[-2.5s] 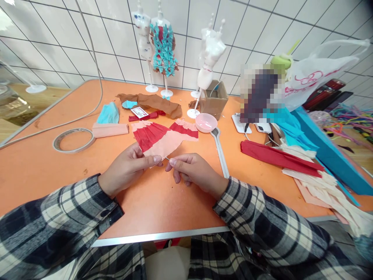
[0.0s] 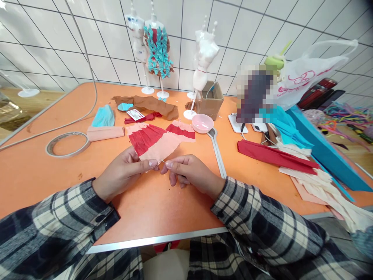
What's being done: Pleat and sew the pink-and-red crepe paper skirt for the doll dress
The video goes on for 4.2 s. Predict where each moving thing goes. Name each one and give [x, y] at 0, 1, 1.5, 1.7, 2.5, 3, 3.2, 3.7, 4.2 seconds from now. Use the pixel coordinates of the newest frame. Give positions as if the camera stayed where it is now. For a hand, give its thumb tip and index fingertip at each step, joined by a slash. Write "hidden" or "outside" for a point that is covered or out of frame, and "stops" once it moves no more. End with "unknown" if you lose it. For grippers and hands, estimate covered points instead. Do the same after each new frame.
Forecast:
left hand: [160, 164]/[158, 164] [154, 160]/[156, 155] [158, 164]/[159, 161] stops

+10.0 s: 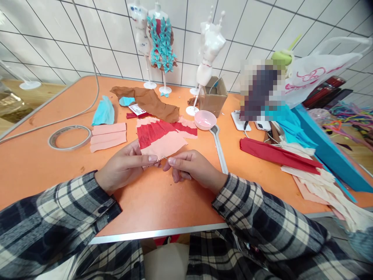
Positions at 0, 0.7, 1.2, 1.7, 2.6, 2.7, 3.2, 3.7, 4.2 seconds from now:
left hand: [158, 160]/[158, 156] [155, 156]/[157, 150] [157, 158]/[158, 154] [158, 158]/[159, 153] [158, 159]/[157, 154] [158, 159]/[157, 153] [158, 154]/[164, 157] [161, 153]/[163, 146] [161, 153]/[161, 148]

